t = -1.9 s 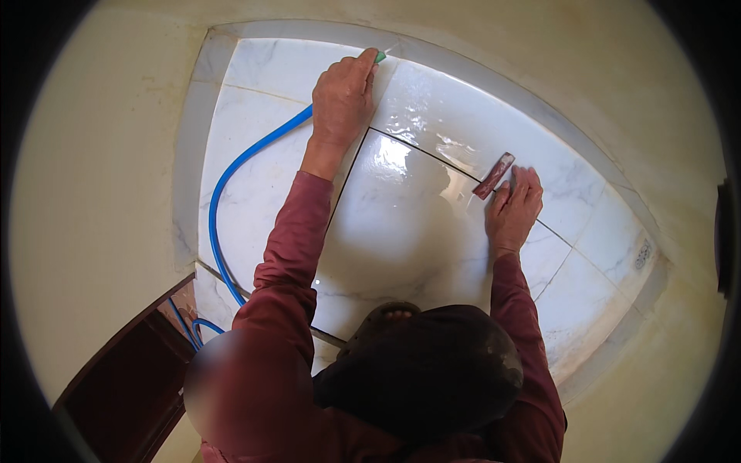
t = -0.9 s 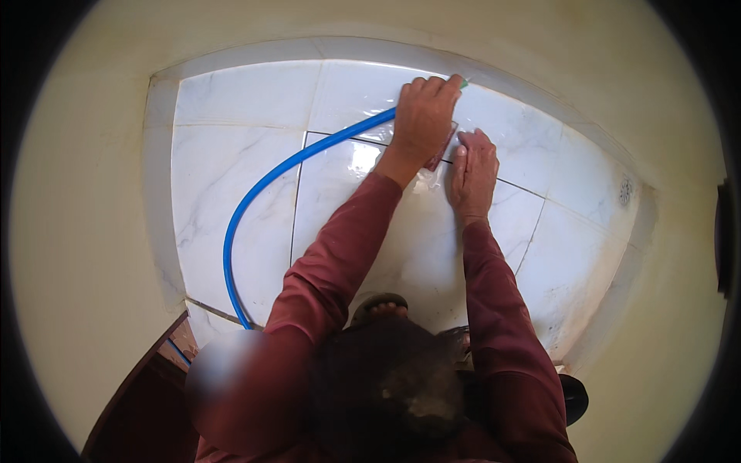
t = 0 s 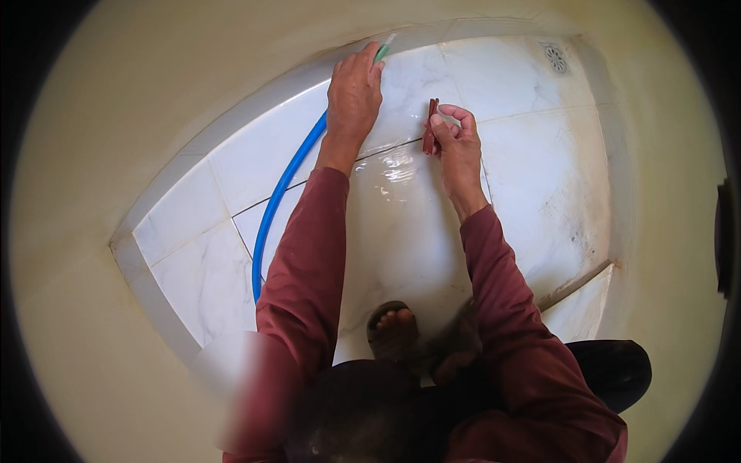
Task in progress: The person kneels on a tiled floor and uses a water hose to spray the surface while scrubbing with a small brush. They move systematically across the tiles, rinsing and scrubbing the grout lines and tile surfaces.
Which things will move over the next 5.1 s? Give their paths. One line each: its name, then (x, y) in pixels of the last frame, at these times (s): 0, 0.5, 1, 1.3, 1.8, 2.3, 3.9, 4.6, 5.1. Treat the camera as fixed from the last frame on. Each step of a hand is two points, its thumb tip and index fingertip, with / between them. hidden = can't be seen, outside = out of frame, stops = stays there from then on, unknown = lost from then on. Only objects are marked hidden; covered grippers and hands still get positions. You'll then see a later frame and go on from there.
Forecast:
blue water hose with green nozzle: (281, 188) (266, 213) (266, 213) (266, 213) (266, 213) (266, 213) (266, 213) (266, 213) (271, 179)
small reddish-brown scrub brush: (431, 127) (417, 177) (350, 153) (277, 169) (192, 204) (267, 18) (404, 40) (384, 39) (456, 32)
left hand: (381, 64)/(377, 50) (421, 142)/(410, 147) (338, 115)/(337, 91) (262, 140)/(262, 119) (174, 197)/(170, 166) (215, 11)/(226, 7) (460, 41)/(463, 46) (444, 31)/(447, 38) (381, 112)/(375, 76)
right hand: (433, 118)/(440, 109) (410, 164)/(421, 138) (355, 135)/(355, 103) (273, 176)/(274, 160) (194, 202)/(191, 206) (310, 42)/(293, 26) (409, 37)/(429, 37) (397, 31)/(421, 38) (463, 29)/(461, 29)

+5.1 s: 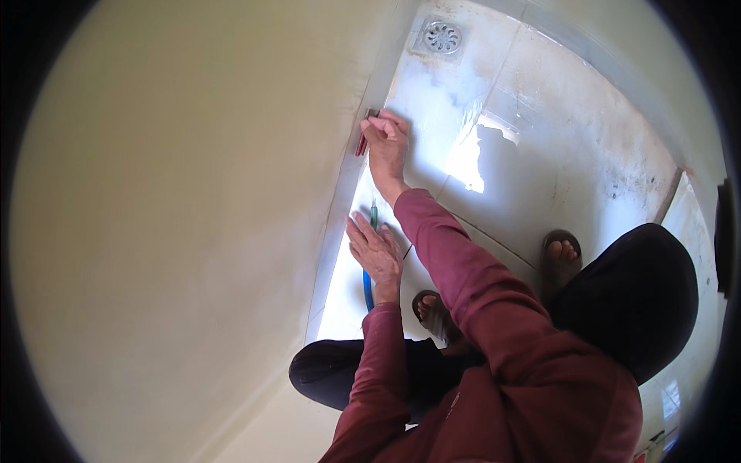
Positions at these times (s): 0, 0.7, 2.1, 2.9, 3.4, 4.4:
blue water hose with green nozzle: (368, 289) (380, 238) (377, 237) (378, 235) (375, 240) (380, 237)
small reddish-brown scrub brush: (365, 133) (390, 61) (409, 4) outside (400, 15) (417, 14)
left hand: (387, 227)/(362, 211) (414, 159)/(385, 145) (419, 161)/(392, 143) stops
right hand: (366, 123)/(368, 117) (371, 71)/(389, 49) (411, 4)/outside outside (416, 7)/outside outside

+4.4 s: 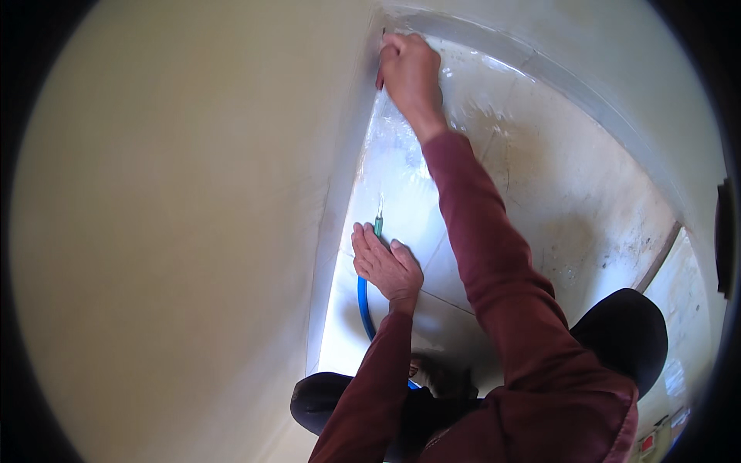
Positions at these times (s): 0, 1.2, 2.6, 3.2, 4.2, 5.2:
small reddish-brown scrub brush: (381, 63) (391, 53) hidden (360, 91) (338, 163) (349, 145)
right hand: (390, 41)/(385, 39) (388, 42)/(386, 42) (395, 44)/(387, 38) (370, 71)/(364, 62) (350, 128)/(344, 131) (355, 120)/(353, 123)

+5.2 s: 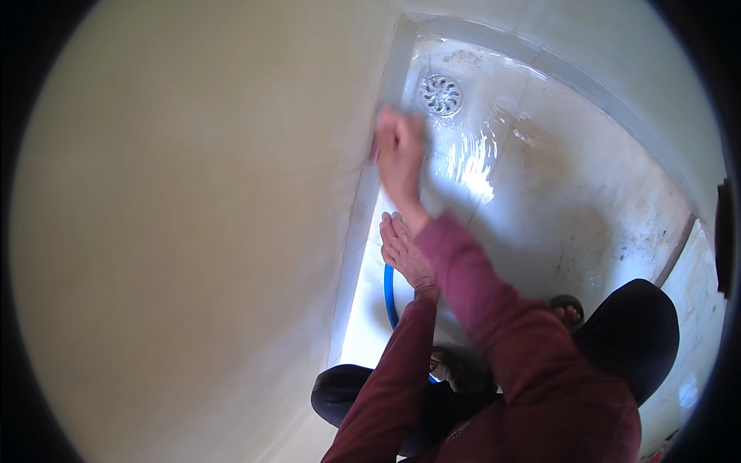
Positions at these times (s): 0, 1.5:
small reddish-brown scrub brush: (377, 139) (379, 115)
right hand: (382, 116)/(380, 119) (373, 121)/(387, 98)

